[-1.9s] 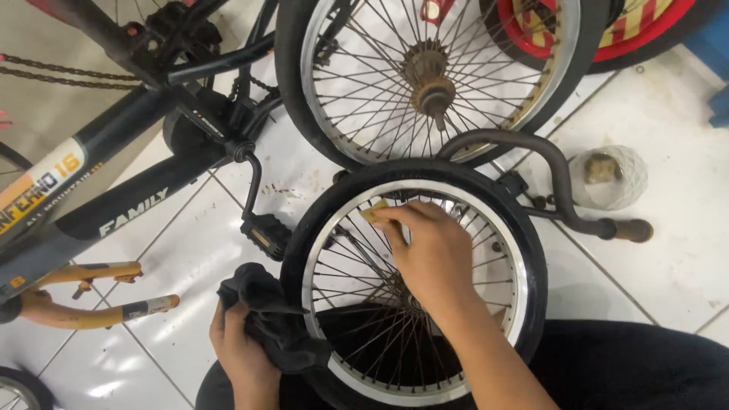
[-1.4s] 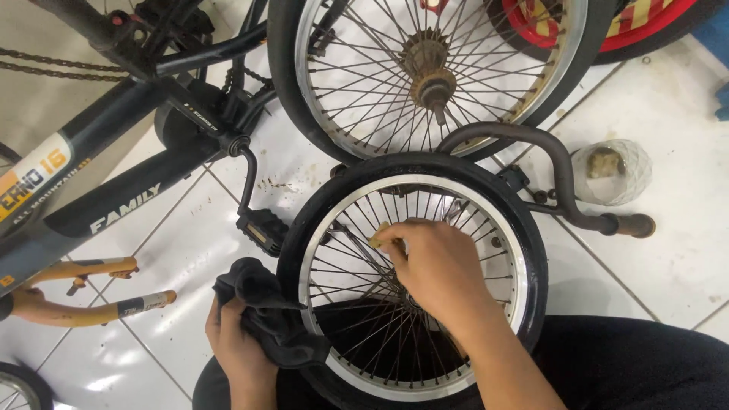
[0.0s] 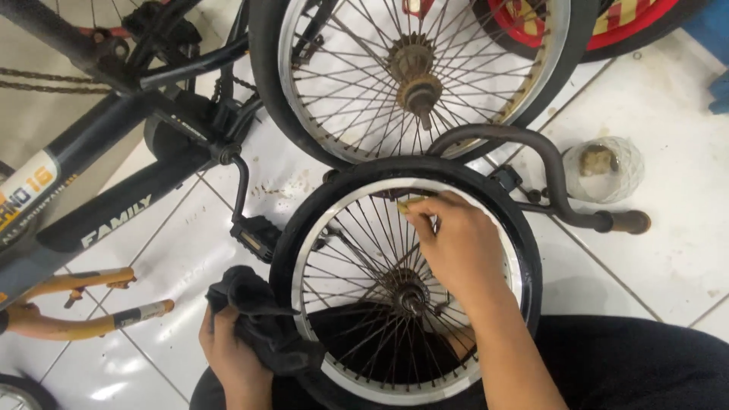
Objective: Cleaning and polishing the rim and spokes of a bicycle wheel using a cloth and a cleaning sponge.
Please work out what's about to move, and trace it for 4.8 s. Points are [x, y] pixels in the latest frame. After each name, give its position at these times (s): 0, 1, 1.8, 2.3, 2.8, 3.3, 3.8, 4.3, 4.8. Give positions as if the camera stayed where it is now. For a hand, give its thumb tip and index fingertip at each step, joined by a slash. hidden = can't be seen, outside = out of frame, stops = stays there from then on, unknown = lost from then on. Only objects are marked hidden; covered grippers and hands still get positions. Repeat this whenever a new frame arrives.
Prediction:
small yellow sponge: [404, 206] [420, 255] [431, 196] [451, 223] [417, 268] [436, 270] [469, 234] [476, 218] [500, 265]
small bicycle wheel with silver rim: [406, 289] [401, 288] [398, 289] [400, 284] [401, 288] [394, 284] [388, 288] [391, 288] [393, 284]
left hand: [231, 297]/[242, 282] [237, 302]/[242, 288] [232, 296]/[241, 287] [237, 295]/[244, 286] [243, 296]/[250, 289] [240, 296]/[242, 284] [239, 292]/[240, 283] [244, 287]/[246, 278] [247, 294]/[250, 282]
right hand: [410, 217]/[408, 211] [429, 268]/[426, 251] [440, 205]/[443, 194] [452, 234]/[443, 221] [427, 282]/[412, 269] [448, 286]/[435, 273] [482, 245]/[472, 230] [488, 231]/[484, 218] [501, 268]/[493, 287]

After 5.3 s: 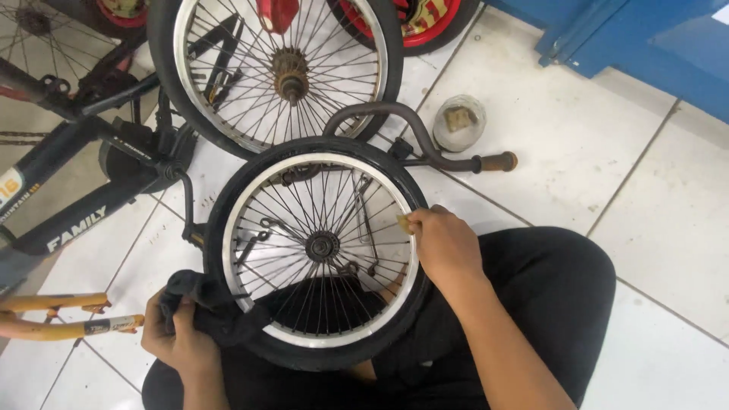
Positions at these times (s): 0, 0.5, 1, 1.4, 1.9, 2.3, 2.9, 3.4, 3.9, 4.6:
small yellow sponge: [406, 223] [407, 246] [402, 275] [402, 288] [412, 252] [419, 231] [451, 120] [465, 121] [462, 128] [462, 128]
black cloth: [212, 309] [232, 300] [234, 302] [236, 301] [237, 305] [339, 298] [386, 236] [397, 219] [388, 215] [404, 201]
left hand: [184, 297]/[184, 289] [224, 298]/[212, 284] [226, 294]/[219, 285] [228, 296]/[223, 285] [230, 302]/[222, 289] [331, 294]/[326, 277] [385, 233]/[382, 220] [397, 217]/[393, 202] [380, 201]/[375, 190] [347, 258]/[346, 229]
right hand: [417, 224]/[409, 223] [424, 249]/[418, 272] [410, 277]/[404, 281] [412, 291]/[409, 290] [422, 257]/[419, 252] [431, 231]/[427, 229] [463, 131]/[458, 119] [444, 147]/[458, 127] [413, 180]/[408, 161] [409, 211]/[413, 175]

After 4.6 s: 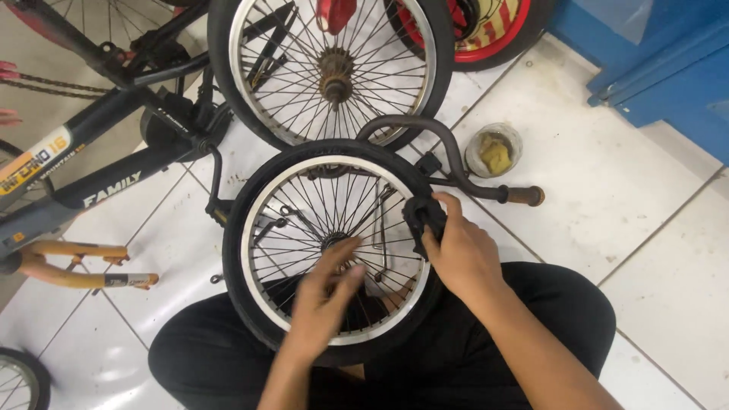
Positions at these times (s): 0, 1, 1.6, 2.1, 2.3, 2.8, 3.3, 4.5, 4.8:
black cloth: [424, 220] [357, 168] [352, 162] [297, 178] [306, 165] [260, 205] [252, 261] [315, 339] [315, 339]
small bicycle wheel with silver rim: [336, 249] [352, 257] [354, 257] [359, 255] [361, 253] [357, 248] [353, 246] [357, 237] [354, 235]
left hand: [361, 269]/[364, 239] [224, 229]/[247, 247] [225, 223]/[240, 224] [207, 226]/[239, 225] [216, 230]/[244, 228] [201, 225]/[242, 222] [196, 229]/[240, 223] [201, 238]/[243, 233] [204, 231]/[246, 232]
right hand: [427, 231]/[437, 196] [363, 174]/[365, 157] [349, 163]/[356, 149] [294, 183]/[294, 172] [302, 169]/[312, 167] [251, 213]/[261, 207] [252, 269]/[253, 255] [316, 346]/[320, 329] [314, 345]/[319, 327]

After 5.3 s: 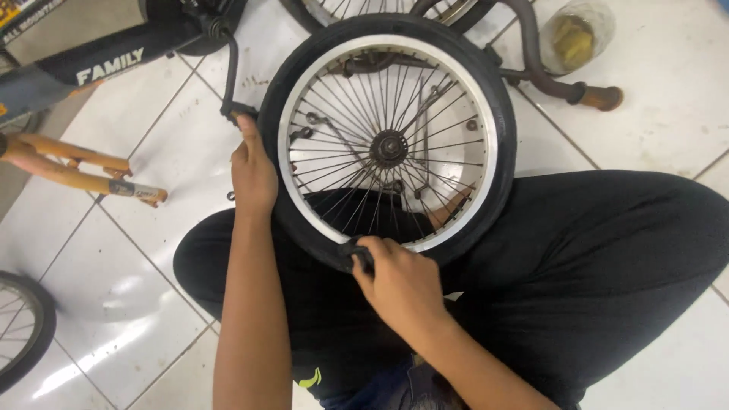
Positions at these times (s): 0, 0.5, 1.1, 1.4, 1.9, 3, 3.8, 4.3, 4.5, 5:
black cloth: [357, 254] [392, 256] [437, 242] [471, 198] [490, 140] [456, 66] [411, 41] [339, 33] [316, 69] [336, 80]
small bicycle wheel with silver rim: [387, 147] [386, 148] [382, 149] [376, 156] [372, 159] [384, 158] [388, 154] [386, 139] stops
left hand: [241, 116]/[278, 141] [254, 117]/[277, 146] [260, 113]/[273, 150] [254, 123]/[267, 156] [250, 128]/[267, 167] [261, 108]/[275, 146] [264, 117]/[292, 153] [262, 91]/[279, 126] [262, 100]/[279, 130] [261, 95]/[278, 132]
right hand: [357, 263]/[361, 246] [389, 262]/[393, 246] [442, 254]/[447, 238] [477, 214]/[487, 197] [495, 142]/[502, 147] [458, 76]/[470, 62] [409, 43]/[422, 44] [331, 31]/[340, 31] [323, 74]/[326, 67] [335, 86]/[332, 72]

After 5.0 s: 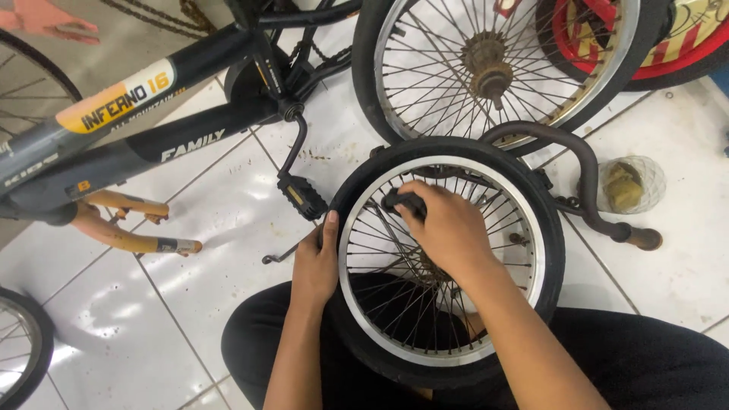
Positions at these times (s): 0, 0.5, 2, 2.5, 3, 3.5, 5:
black cloth: [403, 203] [421, 186] [463, 188] [472, 204] [462, 209] [466, 212] [505, 219]
left hand: [331, 207]/[329, 224] [333, 205]/[328, 224] [323, 220]/[325, 238] [327, 214]/[335, 254] [323, 213]/[328, 257] [328, 211]/[337, 239] [331, 215]/[318, 235]
right hand: [403, 212]/[400, 192] [415, 191]/[421, 182] [457, 191]/[462, 187] [468, 208]/[472, 192] [461, 209]/[461, 195] [463, 214]/[467, 198] [507, 235]/[507, 221]

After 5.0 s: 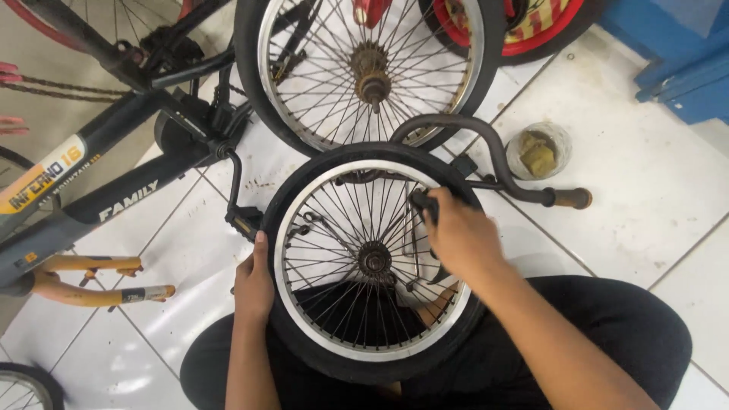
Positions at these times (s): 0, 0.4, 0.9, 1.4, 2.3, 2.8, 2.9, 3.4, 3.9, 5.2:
black cloth: [424, 204] [425, 222] [405, 248] [418, 291] [402, 277] [411, 285] [417, 286] [422, 299] [421, 301] [437, 298]
right hand: [426, 219]/[429, 205] [411, 234]/[420, 220] [403, 265]/[401, 247] [423, 312]/[410, 291] [406, 292]/[399, 276] [419, 290]/[408, 279] [425, 294]/[414, 280] [433, 305]/[422, 296] [434, 307]/[419, 292] [449, 311]/[438, 293]

